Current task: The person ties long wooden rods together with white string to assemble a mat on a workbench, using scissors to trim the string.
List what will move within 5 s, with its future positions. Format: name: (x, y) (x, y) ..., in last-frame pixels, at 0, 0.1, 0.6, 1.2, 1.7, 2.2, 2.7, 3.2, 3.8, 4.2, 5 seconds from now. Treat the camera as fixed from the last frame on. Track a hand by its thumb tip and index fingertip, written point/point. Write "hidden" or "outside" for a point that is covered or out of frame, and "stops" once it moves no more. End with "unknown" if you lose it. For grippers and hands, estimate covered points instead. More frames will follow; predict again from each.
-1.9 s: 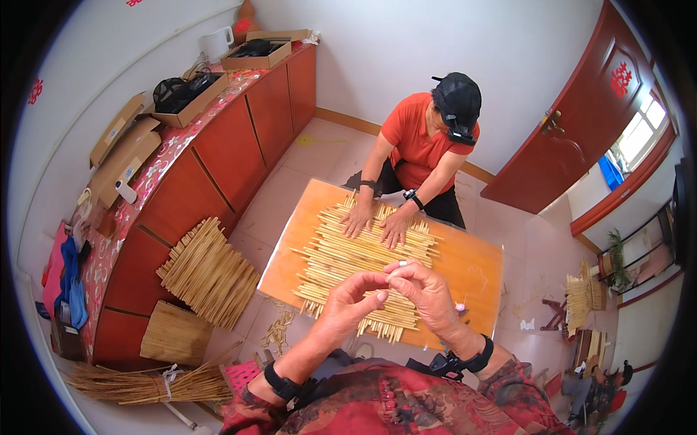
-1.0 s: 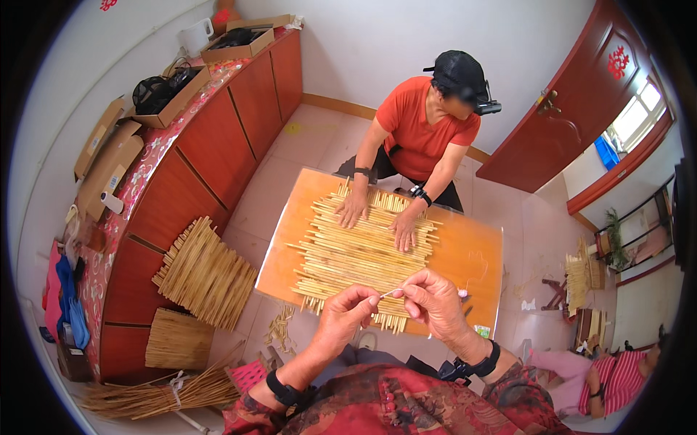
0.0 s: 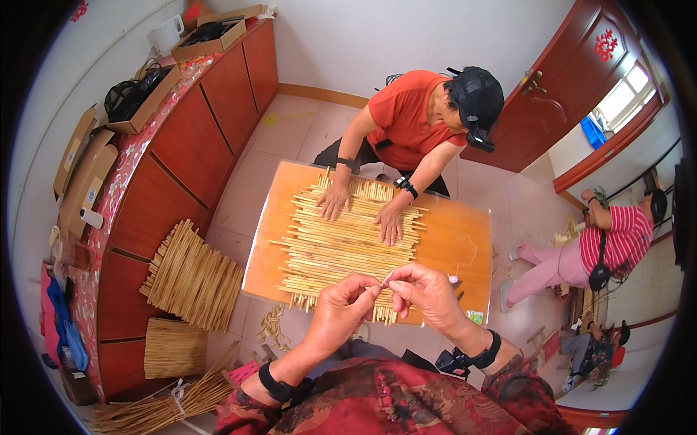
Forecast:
white string with needle: (386, 282) (387, 280) (401, 280) (407, 281) (416, 282) (433, 287) (406, 284) (368, 296) (371, 313) (390, 297) (448, 304)
left hand: (378, 290)/(381, 290) (378, 290)/(381, 290) (383, 284)/(385, 286) (395, 272)/(401, 275) (410, 278)/(412, 284) (373, 260)/(379, 269) (302, 215)/(312, 222) (196, 225)/(202, 231) (206, 250)/(207, 254) (212, 259)/(210, 258) (230, 241)/(232, 239)
right hand: (395, 283)/(387, 282) (394, 282)/(387, 281) (400, 284)/(395, 282) (418, 284)/(413, 281) (425, 282)/(421, 282) (496, 265)/(490, 264) (466, 297)/(466, 288) (498, 317)/(499, 315) (502, 317)/(505, 315) (526, 292)/(517, 299) (561, 286)/(551, 287)

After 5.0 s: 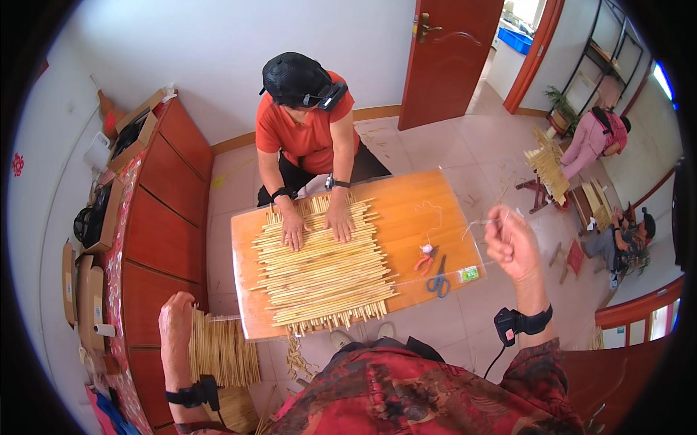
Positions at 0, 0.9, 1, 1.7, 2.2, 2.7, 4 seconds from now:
white string with needle: (359, 294) (338, 311) (342, 305) (286, 248) (272, 225) (312, 164) (328, 260)
left hand: (186, 309)/(187, 307) (194, 296)/(192, 293) (188, 274)/(183, 274) (112, 125)/(116, 163) outside/(139, 45) unknown
right hand: (504, 215)/(491, 222) (455, 298)/(450, 294) (450, 302)/(444, 296) (414, 303)/(406, 274) (386, 299)/(376, 262) (393, 267)/(384, 238) (350, 312)/(342, 283)

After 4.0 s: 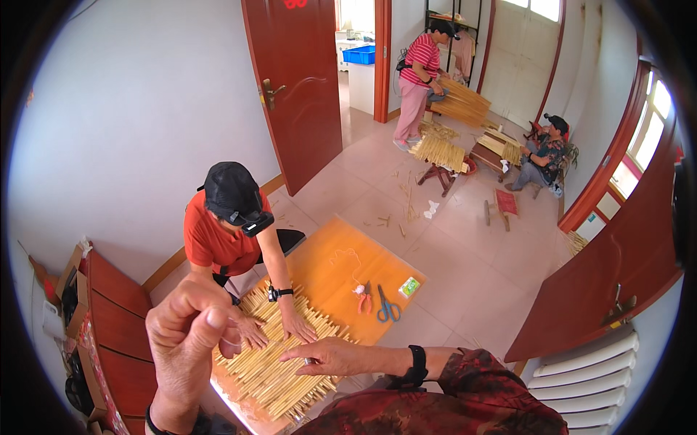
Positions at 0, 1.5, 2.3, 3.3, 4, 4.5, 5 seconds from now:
white string with needle: (242, 348) (246, 355) (236, 387) (319, 374) (329, 369) (323, 368) (322, 367)
left hand: (220, 305)/(225, 327) (157, 319)/(170, 336) (139, 400)/(146, 405) (312, 384)/(301, 365) (328, 372)/(329, 367) (320, 373)/(323, 375) (317, 373)/(320, 376)
right hand: (301, 376)/(285, 357) (328, 374)/(325, 374) (357, 347)/(350, 346) (330, 381)/(325, 377) (345, 373)/(339, 367) (335, 371)/(321, 359) (338, 367)/(327, 358)

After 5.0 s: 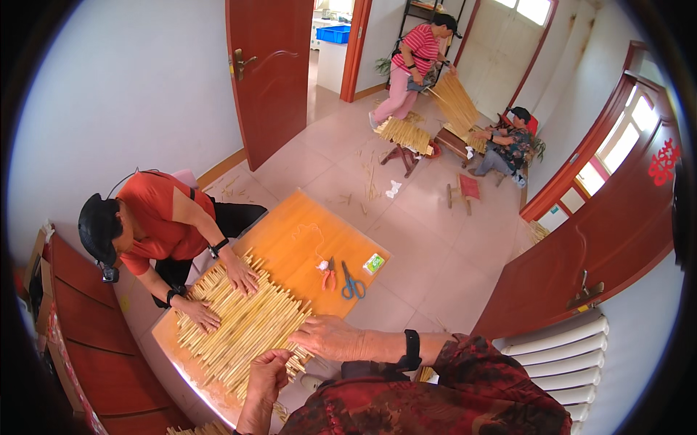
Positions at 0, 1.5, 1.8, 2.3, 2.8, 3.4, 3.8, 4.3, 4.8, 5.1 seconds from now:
white string with needle: (290, 347) (254, 346) (274, 337) (269, 326) (267, 336) (270, 360) (274, 345) (248, 340) (263, 313) (278, 306)
left hand: (284, 354)/(288, 358) (232, 355)/(234, 354) (269, 341)/(271, 343) (267, 338)/(270, 333) (262, 347)/(267, 347) (250, 371)/(253, 372) (244, 381)/(247, 381) (226, 395)/(229, 394) (228, 399)/(231, 399) (234, 397)/(237, 397)
right hand: (307, 347)/(294, 337) (285, 339)/(273, 331) (282, 333)/(274, 325) (275, 326)/(275, 321) (270, 317)/(268, 317) (280, 316)/(276, 317) (297, 282)/(294, 282) (283, 217)/(276, 214) (294, 195)/(288, 195) (322, 193)/(316, 194)

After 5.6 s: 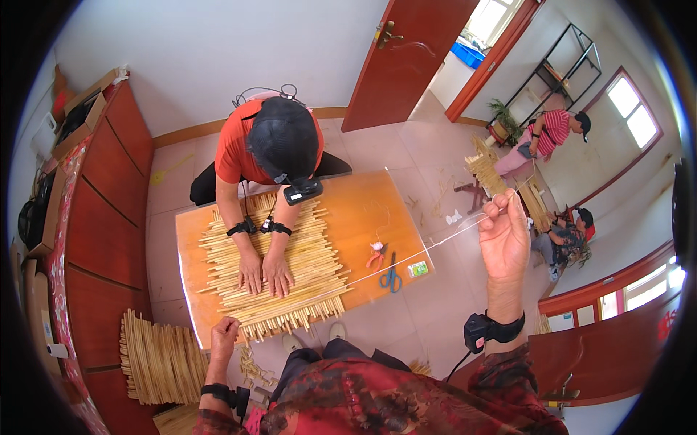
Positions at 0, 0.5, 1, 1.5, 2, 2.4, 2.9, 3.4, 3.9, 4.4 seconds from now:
white string with needle: (387, 268) (375, 289) (402, 268) (361, 258) (281, 287) (259, 318) (301, 298) (350, 286) (334, 294) (336, 294)
left hand: (236, 323)/(238, 325) (246, 332)/(244, 327) (277, 265)/(282, 245) (348, 249)/(363, 244) (116, 261)/(129, 255) (76, 332)/(78, 324) (234, 284)/(244, 281) (339, 285)/(339, 291) (313, 285)/(311, 293) (329, 294)/(333, 296)
right hand: (517, 199)/(511, 194) (530, 200)/(522, 193) (444, 220)/(436, 221) (360, 248)/(348, 254) (379, 282)/(379, 284) (399, 280)/(400, 279) (366, 289)/(366, 285) (359, 291)/(359, 284) (356, 300)/(355, 295) (348, 300)/(348, 295)

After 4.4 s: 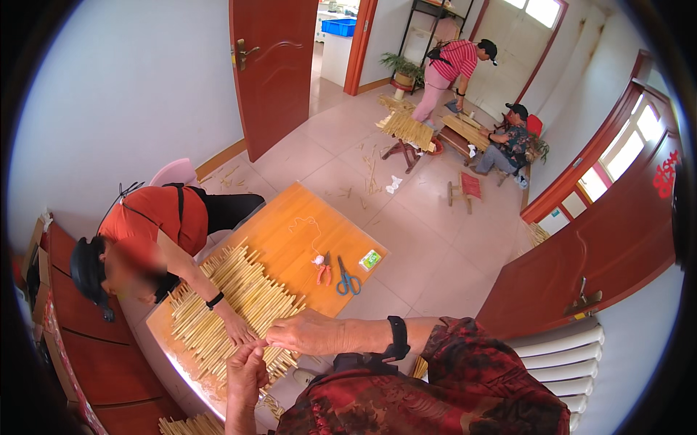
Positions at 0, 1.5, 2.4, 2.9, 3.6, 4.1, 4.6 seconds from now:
white string with needle: (266, 346) (263, 350) (246, 335) (244, 339) (245, 342) (255, 340) (263, 339)
left hand: (260, 349)/(266, 349) (253, 349)/(258, 352) (245, 346)/(250, 343) (242, 346)/(247, 344) (245, 347)/(252, 345) (250, 344)/(258, 343) (259, 344)/(265, 344)
right hand: (278, 347)/(277, 342) (270, 341)/(271, 348) (250, 329)/(248, 331) (251, 334)/(252, 334) (267, 347)/(254, 345) (270, 345)/(262, 341) (267, 336)/(267, 336)

